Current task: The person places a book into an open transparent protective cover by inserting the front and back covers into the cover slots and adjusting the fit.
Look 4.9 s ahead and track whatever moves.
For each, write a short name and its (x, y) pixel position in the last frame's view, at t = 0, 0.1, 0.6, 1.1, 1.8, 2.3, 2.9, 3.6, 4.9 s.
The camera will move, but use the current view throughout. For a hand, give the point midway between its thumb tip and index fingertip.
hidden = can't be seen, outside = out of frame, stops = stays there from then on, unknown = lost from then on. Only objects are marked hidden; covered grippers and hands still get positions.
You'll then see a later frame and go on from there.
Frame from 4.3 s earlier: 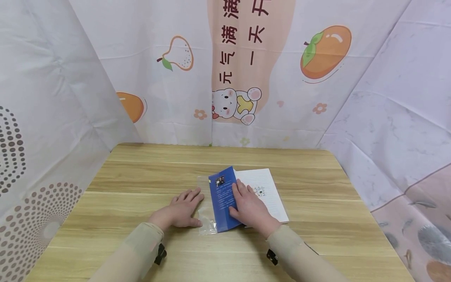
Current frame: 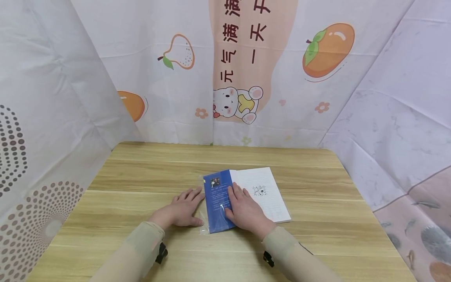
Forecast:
right hand: (231, 200) (231, 200) (231, 202) (230, 204) (230, 205) (232, 208) (237, 212) (234, 213) unknown

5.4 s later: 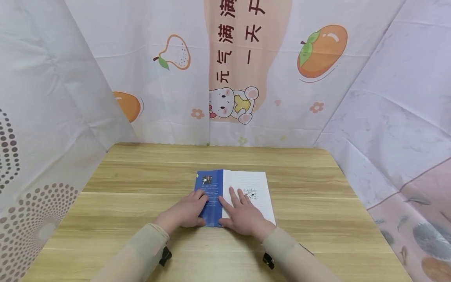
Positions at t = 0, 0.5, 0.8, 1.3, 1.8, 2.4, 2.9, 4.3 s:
left hand: (211, 212) (212, 213) (212, 213) (214, 212) (221, 213) (228, 214) stops
right hand: (224, 210) (240, 208) (245, 207) (252, 205) (253, 205) (254, 206) (254, 204) (269, 186)

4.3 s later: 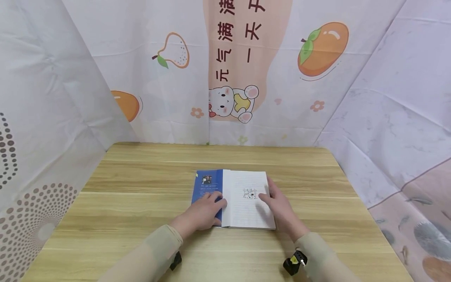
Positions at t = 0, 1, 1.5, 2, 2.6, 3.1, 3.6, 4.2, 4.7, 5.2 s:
left hand: (228, 217) (228, 217) (228, 217) (228, 216) (230, 214) (234, 214) (239, 214) (244, 212) (246, 199) (243, 191)
right hand: (269, 186) (274, 184) (272, 183) (268, 184) (267, 180) (265, 178) (263, 177) (257, 176) (253, 179) (252, 180)

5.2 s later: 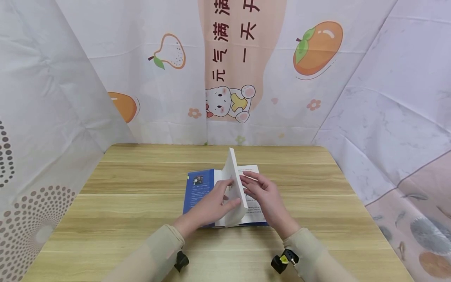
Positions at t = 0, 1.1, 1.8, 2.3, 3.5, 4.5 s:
left hand: (241, 191) (236, 183) (236, 183) (233, 185) (224, 184) (218, 184)
right hand: (250, 179) (242, 191) (241, 192) (238, 193) (256, 186) (264, 181)

